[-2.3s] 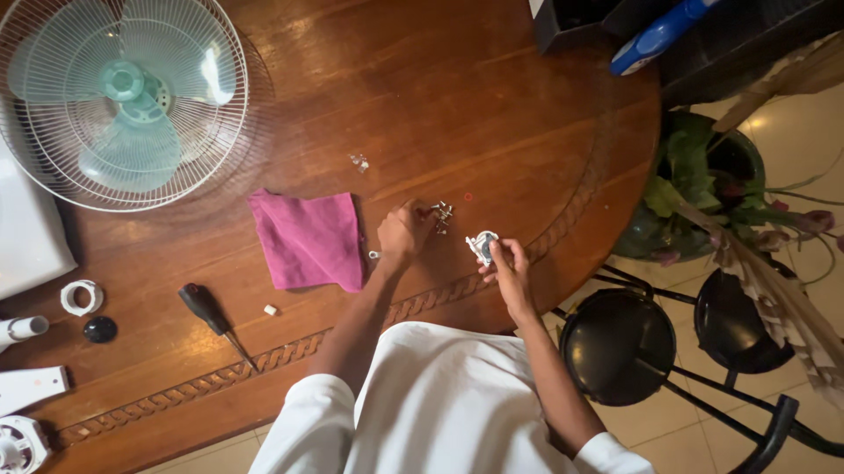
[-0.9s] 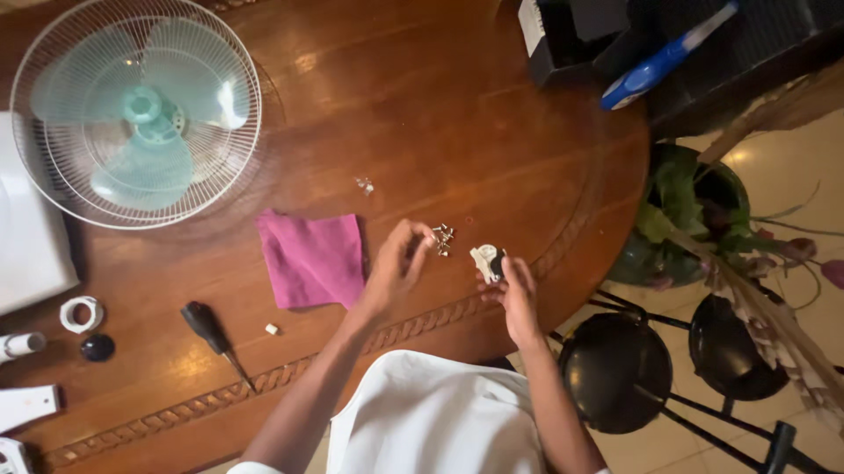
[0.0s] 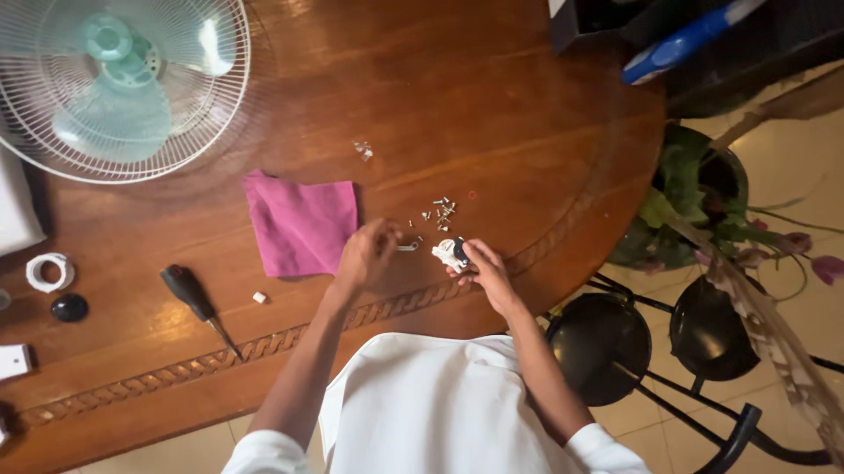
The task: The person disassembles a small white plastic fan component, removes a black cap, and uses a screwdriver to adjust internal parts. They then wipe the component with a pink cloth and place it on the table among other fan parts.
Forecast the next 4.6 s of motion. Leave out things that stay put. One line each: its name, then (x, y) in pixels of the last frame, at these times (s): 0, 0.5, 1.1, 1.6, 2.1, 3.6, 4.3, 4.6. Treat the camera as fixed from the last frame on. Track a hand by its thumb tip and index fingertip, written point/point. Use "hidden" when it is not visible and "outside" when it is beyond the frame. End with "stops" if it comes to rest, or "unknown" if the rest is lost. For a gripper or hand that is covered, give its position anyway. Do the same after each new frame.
white plastic fan gearbox with black cap: (451, 254) (386, 268) (384, 293) (393, 306) (391, 305) (411, 267) (294, 266) (215, 328)
small metal screw: hidden hidden (426, 257) (417, 251) (406, 277) hidden hidden hidden
left hand: (400, 237)/(403, 227) (404, 280)/(385, 252) (395, 315)/(384, 266) (426, 342)/(395, 275) (429, 337)/(389, 276) (448, 295)/(424, 243) (325, 287)/(290, 236) (248, 336)/(206, 297)
right hand: (468, 246)/(457, 250) (424, 246)/(427, 239) (426, 255)/(427, 251) (428, 254)/(423, 246) (416, 281)/(414, 274) (438, 257)/(441, 241) (453, 218)/(428, 231) (399, 226)/(380, 244)

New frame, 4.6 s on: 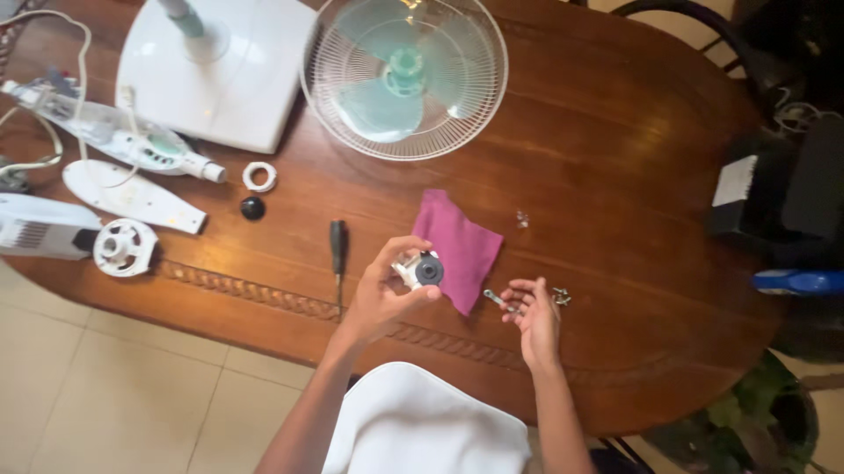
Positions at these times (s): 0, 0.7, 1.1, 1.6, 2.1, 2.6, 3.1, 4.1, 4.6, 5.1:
white plastic fan gearbox with black cap: (419, 271) (224, 294) (203, 287) (206, 262) (191, 252) (179, 272) (174, 276) (182, 264) (159, 222) (123, 201)
black and red screwdriver: (339, 257) (339, 257) (351, 242) (323, 207) (188, 251) (157, 268) (147, 259) (161, 249) (152, 225) (216, 195)
left hand: (439, 292)/(426, 246) (241, 311)/(236, 270) (215, 302)/(218, 266) (222, 279)/(230, 241) (203, 284)/(217, 229) (187, 309)/(207, 249) (180, 320)/(200, 249) (205, 300)/(197, 235) (192, 251)/(169, 193) (157, 231)/(130, 167)
right hand: (545, 280)/(516, 284) (346, 253)/(352, 257) (334, 247)/(363, 233) (297, 217)/(316, 207) (178, 258)/(184, 187) (159, 274)/(133, 207) (148, 267)/(113, 190) (159, 259)/(121, 186) (143, 270)/(149, 204) (216, 228)/(231, 177)

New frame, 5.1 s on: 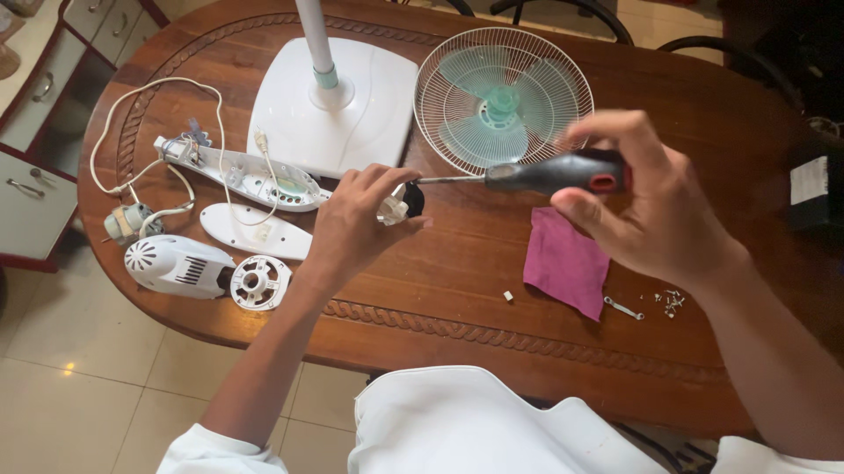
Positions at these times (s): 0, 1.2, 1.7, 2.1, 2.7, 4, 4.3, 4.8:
white plastic fan gearbox with black cap: (402, 204) (415, 215) (412, 216) (403, 208) (397, 184) (439, 218) (445, 222) (440, 204)
black and red screwdriver: (538, 175) (532, 182) (531, 184) (513, 203) (491, 232) (511, 269) (514, 274) (500, 275)
left hand: (428, 227)/(413, 174) (441, 238)/(425, 189) (437, 238)/(420, 191) (419, 224)/(410, 185) (416, 204)/(413, 172) (457, 230)/(461, 222) (457, 237)/(461, 229) (456, 219)/(460, 213)
right hand: (554, 197)/(569, 154) (543, 200)/(558, 149) (544, 195)/(562, 165) (521, 225)/(528, 184) (498, 260)/(493, 228) (516, 280)/(517, 286) (518, 283)/(517, 300) (503, 280)/(512, 297)

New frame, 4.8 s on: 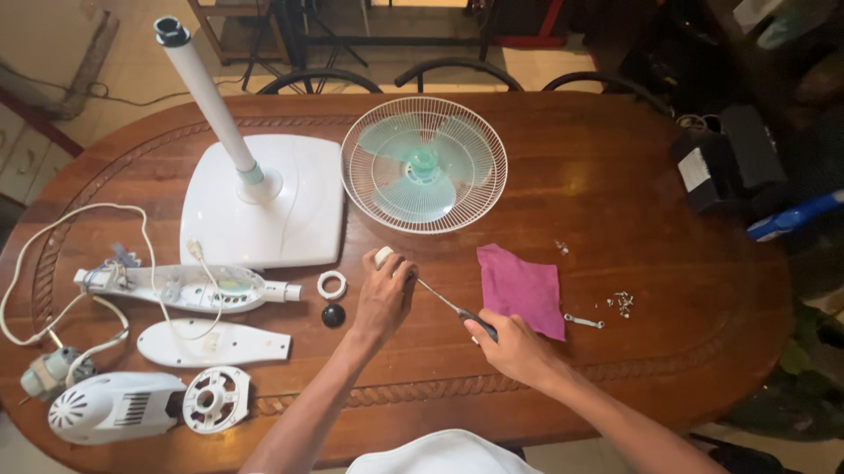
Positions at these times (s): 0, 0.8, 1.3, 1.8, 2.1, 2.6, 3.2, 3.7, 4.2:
white plastic fan gearbox with black cap: (394, 266) (399, 227) (401, 236) (407, 242) (397, 237) (400, 230) (396, 229) (388, 221) (392, 239)
black and red screwdriver: (467, 317) (471, 282) (481, 269) (484, 274) (481, 272) (491, 283) (476, 284) (474, 284) (471, 294)
left hand: (413, 276)/(415, 269) (417, 243)/(417, 231) (419, 253)/(408, 222) (417, 261)/(417, 220) (408, 255)/(412, 215) (413, 255)/(417, 218) (409, 248)/(408, 218) (407, 220)/(390, 198) (396, 228)/(372, 209)
right hand: (470, 321)/(484, 335) (477, 287)/(483, 312) (485, 279)/(487, 270) (488, 283)/(494, 274) (488, 284)/(491, 272) (491, 281)/(495, 297) (475, 285)/(474, 290) (477, 287)/(472, 290) (473, 293)/(469, 301)

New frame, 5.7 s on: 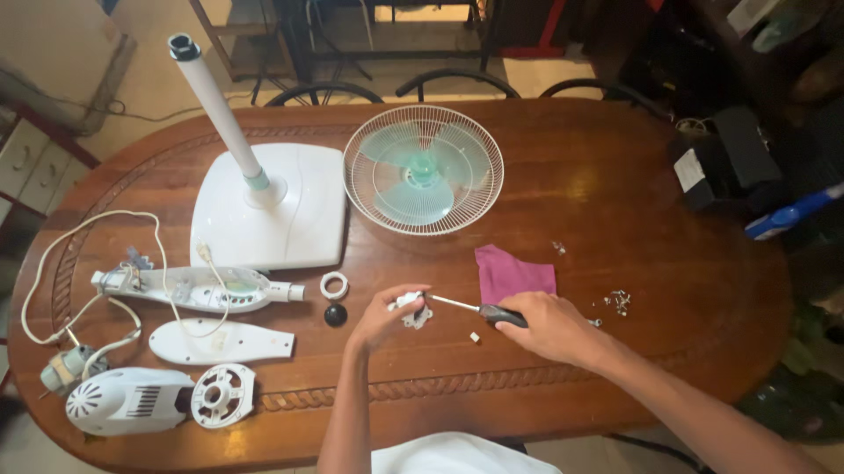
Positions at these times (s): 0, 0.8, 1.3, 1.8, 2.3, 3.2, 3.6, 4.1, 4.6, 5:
white plastic fan gearbox with black cap: (411, 309) (405, 277) (397, 246) (407, 277) (406, 288) (465, 344) (528, 356) (551, 343) (582, 359) (565, 378)
black and red screwdriver: (488, 312) (504, 287) (529, 275) (533, 305) (520, 317) (532, 385) (564, 365) (607, 338) (580, 277) (582, 274)
left hand: (419, 302)/(426, 292) (428, 277)/(426, 270) (423, 253)/(421, 231) (432, 284)/(429, 259) (427, 291)/(417, 275) (467, 329)/(473, 324) (531, 346)/(532, 344) (552, 338)/(555, 331) (575, 355)/(586, 347) (563, 375)/(558, 358)
right hand: (501, 324)/(501, 312) (510, 304)/(506, 275) (528, 295)/(525, 271) (537, 310)/(550, 324) (527, 320)/(534, 335) (537, 385)/(535, 397) (577, 356)/(568, 367) (619, 315)/(613, 325) (587, 282)/(601, 279) (576, 287)/(590, 265)

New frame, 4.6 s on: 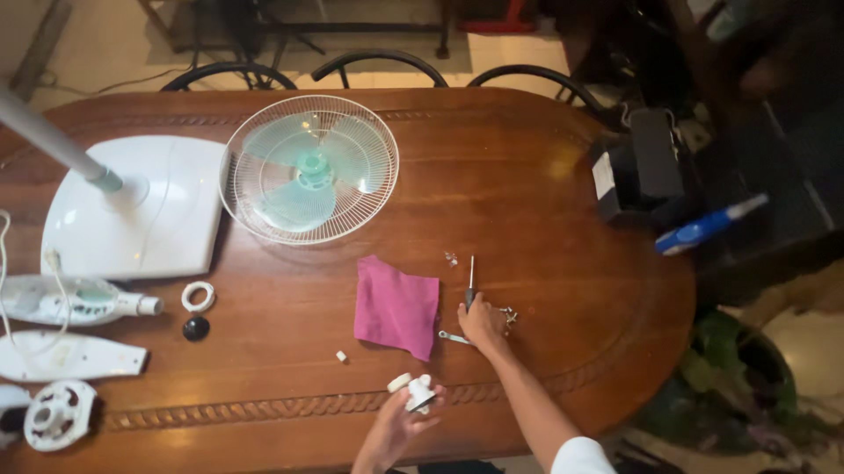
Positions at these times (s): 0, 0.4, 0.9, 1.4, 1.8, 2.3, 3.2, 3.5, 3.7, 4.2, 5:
white plastic fan gearbox with black cap: (415, 392) (400, 410) (382, 404) (383, 407) (376, 424) (349, 423) (273, 363) (271, 343) (293, 328) (305, 302) (328, 285)
pink cloth: (396, 305) (396, 305) (396, 305) (396, 305) (405, 300) (408, 297) (427, 313) (394, 307) (326, 325) (333, 283) (371, 296)
left hand: (404, 390)/(427, 379) (393, 408)/(401, 387) (358, 400)/(384, 387) (360, 403)/(381, 390) (351, 417)/(372, 402) (321, 408)/(351, 391) (265, 340)/(288, 351) (279, 342)/(286, 337) (300, 316)/(305, 321) (327, 296)/(323, 283) (345, 274)/(343, 265)
right hand: (460, 303)/(479, 300) (447, 308)/(465, 285) (403, 341)/(405, 308) (401, 337)/(390, 321) (363, 324)/(381, 294) (369, 312)/(370, 293) (432, 283)/(441, 283) (391, 306)/(400, 298) (321, 326)/(330, 304) (331, 294)/(323, 269) (378, 303)/(369, 284)

